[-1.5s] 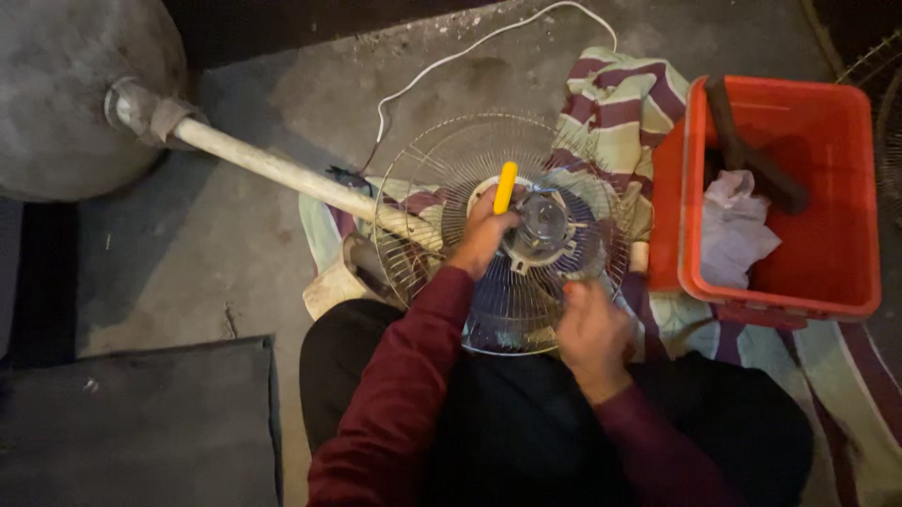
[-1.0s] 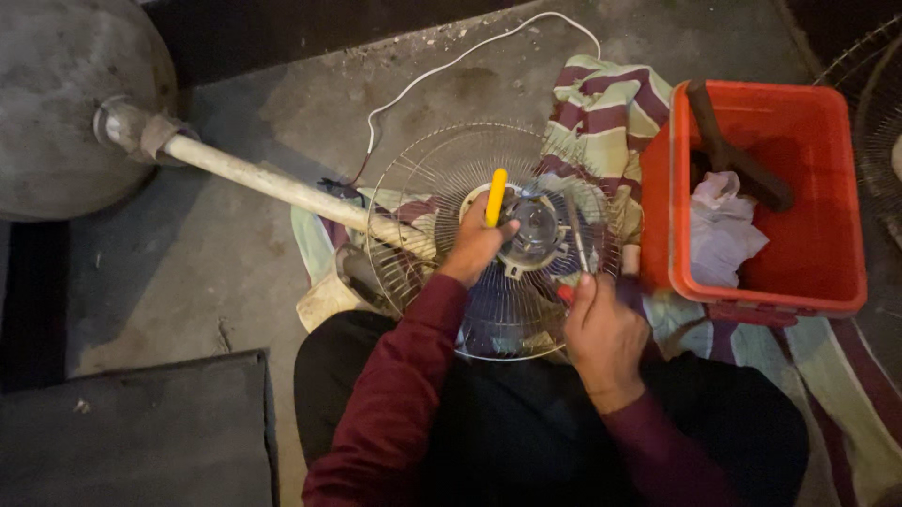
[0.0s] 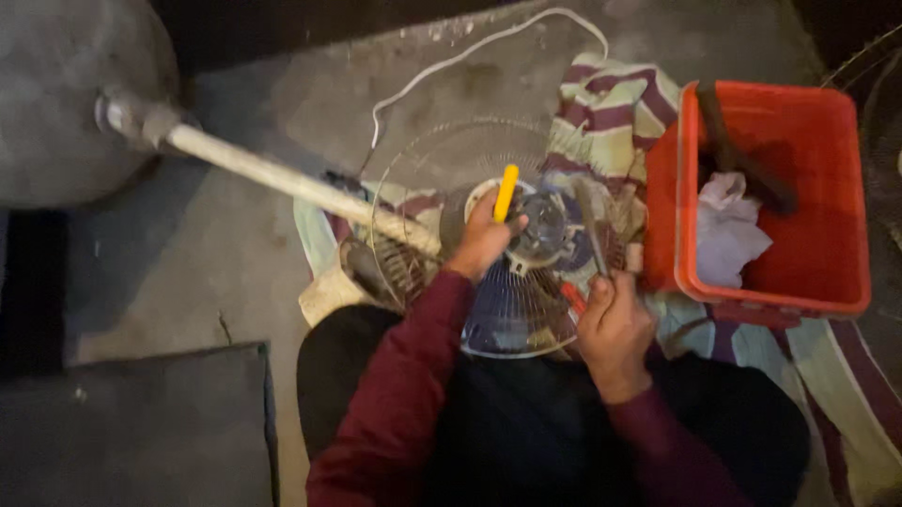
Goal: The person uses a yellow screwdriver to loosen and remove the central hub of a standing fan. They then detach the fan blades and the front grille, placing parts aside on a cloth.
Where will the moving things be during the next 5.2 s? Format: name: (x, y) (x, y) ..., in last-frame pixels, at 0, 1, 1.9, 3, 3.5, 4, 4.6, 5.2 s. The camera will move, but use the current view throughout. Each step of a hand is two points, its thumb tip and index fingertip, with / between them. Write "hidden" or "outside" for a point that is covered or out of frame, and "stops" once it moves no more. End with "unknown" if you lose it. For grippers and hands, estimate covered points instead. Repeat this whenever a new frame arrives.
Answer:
flat metal file: (592, 232) hidden (562, 231) (589, 249) (623, 223) (573, 227) (614, 239) (658, 265)
left hand: (528, 218)/(519, 194) (520, 218)/(518, 195) (519, 204)/(515, 191) stops
right hand: (594, 271)/(599, 272) (581, 292)/(584, 284) (567, 270)/(552, 292) (584, 268)/(567, 293) (619, 263)/(599, 283) (594, 252)/(576, 281) (602, 256)/(581, 281) (606, 286)/(586, 295)

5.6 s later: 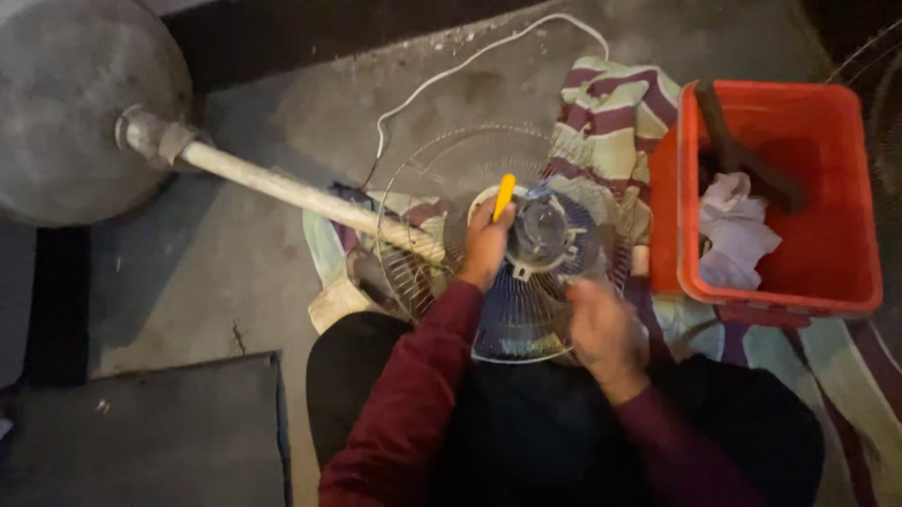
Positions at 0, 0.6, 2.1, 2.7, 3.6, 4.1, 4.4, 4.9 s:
flat metal file: (588, 253) (629, 259) (518, 263) (581, 243) (565, 241) (602, 261) (627, 275) (678, 304)
left hand: (511, 208)/(512, 203) (505, 204)/(511, 199) (518, 210)/(512, 193) (498, 189)/(512, 199) (496, 202)/(508, 197) (511, 212)/(513, 205) (510, 211)/(511, 204) (526, 207)/(518, 190)
right hand: (581, 282)/(574, 286) (600, 283)/(578, 296) (530, 290)/(518, 305) (605, 267)/(595, 278) (587, 287)/(575, 300) (589, 307)/(579, 301) (582, 294)/(579, 294) (623, 292)/(612, 283)

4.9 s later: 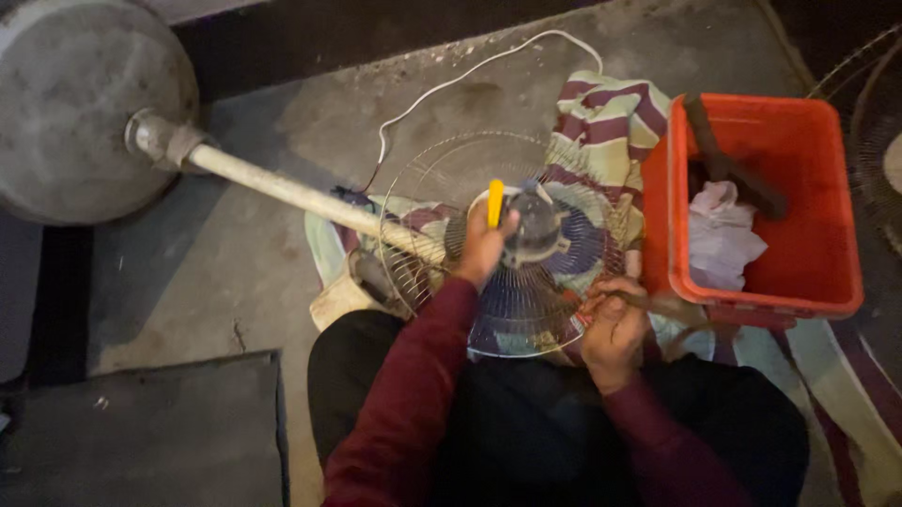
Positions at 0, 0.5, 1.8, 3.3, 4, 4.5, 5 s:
flat metal file: (662, 306) (546, 252) (564, 240) (591, 233) (565, 237) (547, 239) (543, 247)
left hand: (518, 216)/(510, 200) (504, 201)/(498, 193) (507, 201)/(500, 196) (503, 223)/(490, 196) (502, 235)/(491, 198) stops
right hand: (610, 294)/(599, 287) (549, 282)/(542, 298) (583, 272)/(568, 295) (594, 258)/(583, 274) (624, 293)/(608, 282) (569, 266)/(561, 286) (556, 271)/(552, 287)

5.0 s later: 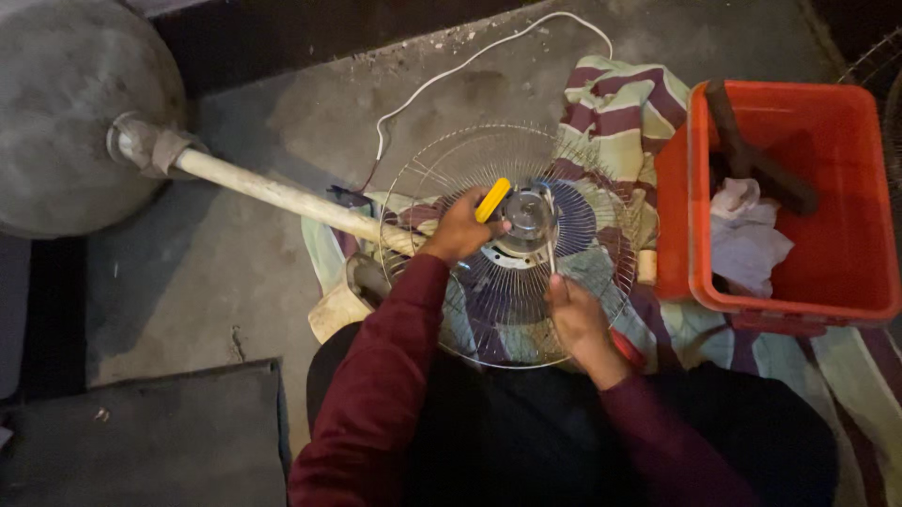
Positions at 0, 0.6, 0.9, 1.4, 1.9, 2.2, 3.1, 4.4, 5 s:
yellow-handled screwdriver: (492, 201) (492, 206) (494, 200) (496, 202) (500, 192) (509, 198) (519, 201) (520, 210) (520, 209)
flat metal file: (550, 244) (594, 226) (595, 235) (586, 223) (585, 223) (583, 226) (560, 229) stops
left hand: (507, 226)/(495, 198) (511, 221)/(496, 192) (513, 220)/(496, 191) (515, 220)/(500, 190) (513, 209)/(500, 181) (519, 210)/(515, 183) (525, 219)/(522, 191) (532, 241)/(524, 196) (525, 248)/(525, 195)
right hand: (563, 269)/(560, 284) (597, 253)/(582, 277) (586, 262)/(570, 277) (579, 263)/(563, 284) (580, 265)/(564, 285) (576, 264)/(563, 287) (563, 265)/(553, 285) (546, 273)/(539, 291) (549, 270)/(543, 289)

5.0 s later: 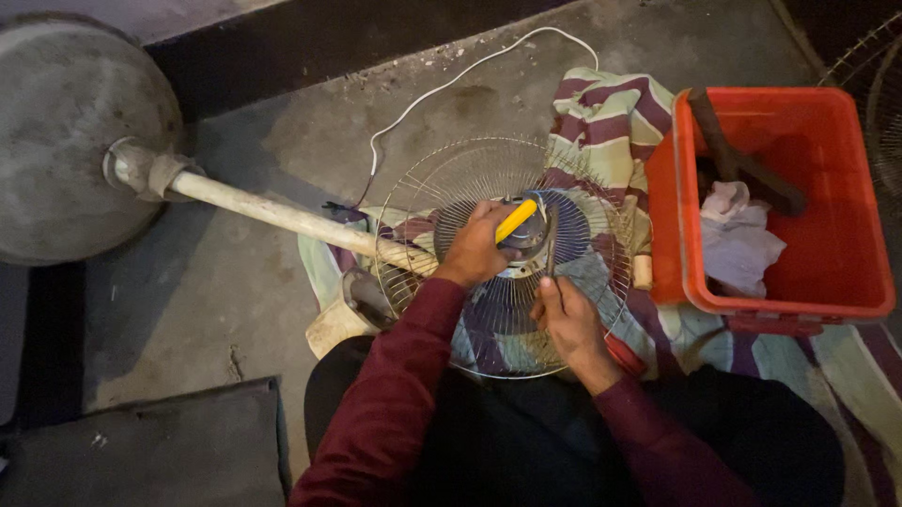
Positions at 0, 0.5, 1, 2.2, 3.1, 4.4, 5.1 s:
yellow-handled screwdriver: (514, 221) (548, 234) (614, 226) (605, 244) (613, 255) (628, 252) (619, 251)
flat metal file: (551, 244) (555, 260) (668, 192) hidden hidden hidden hidden
left hand: (520, 259)/(519, 207) (556, 246)/(551, 217) (628, 236)/(624, 208) (590, 257)/(588, 216) (531, 269)/(491, 188) (522, 266)/(505, 189) (515, 257)/(489, 183)
right hand: (545, 281)/(540, 300) (547, 278)/(542, 298) (667, 225)/(646, 250) (593, 253)/(588, 255) (634, 248)/(634, 248) (656, 238)/(646, 251) (644, 238)/(634, 247)

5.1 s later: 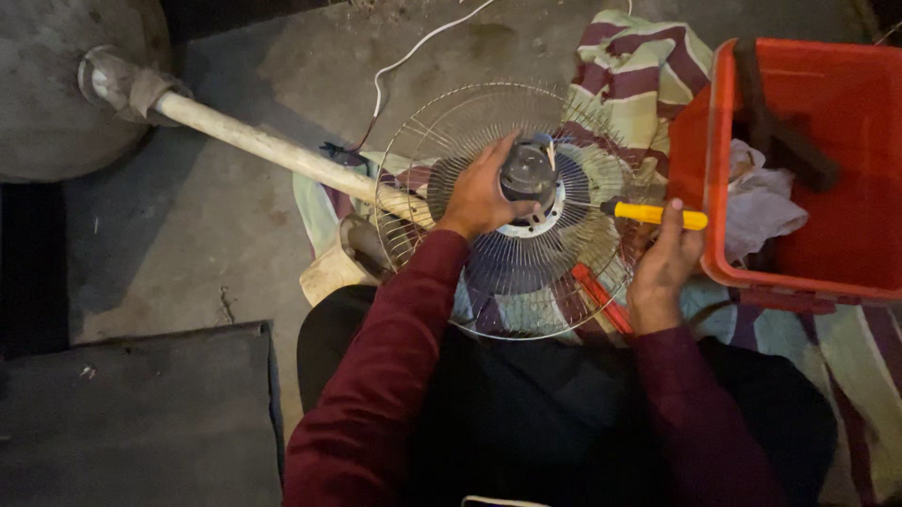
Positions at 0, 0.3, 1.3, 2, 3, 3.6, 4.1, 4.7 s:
yellow-handled screwdriver: (647, 214) (632, 216) (646, 201) (654, 222) (654, 226) (647, 238) stops
wire fan grille with motor and blue blades: (521, 194) (523, 195) (520, 196) (526, 193) (526, 187) (526, 186) (534, 181) (580, 180)
left hand: (535, 213)/(515, 129) (537, 204)/(518, 130) (514, 178)/(535, 147) (518, 182)/(527, 148) (556, 198)/(525, 144) (555, 197)/(521, 145) (555, 180)/(515, 136) (548, 166)/(568, 159)
right hand: (679, 201)/(665, 211) (664, 204)/(649, 217) (656, 206)/(664, 201) (635, 247)/(660, 225) (621, 236)/(637, 240) (631, 258)/(612, 251) (670, 250)/(663, 236) (643, 127)/(625, 85)

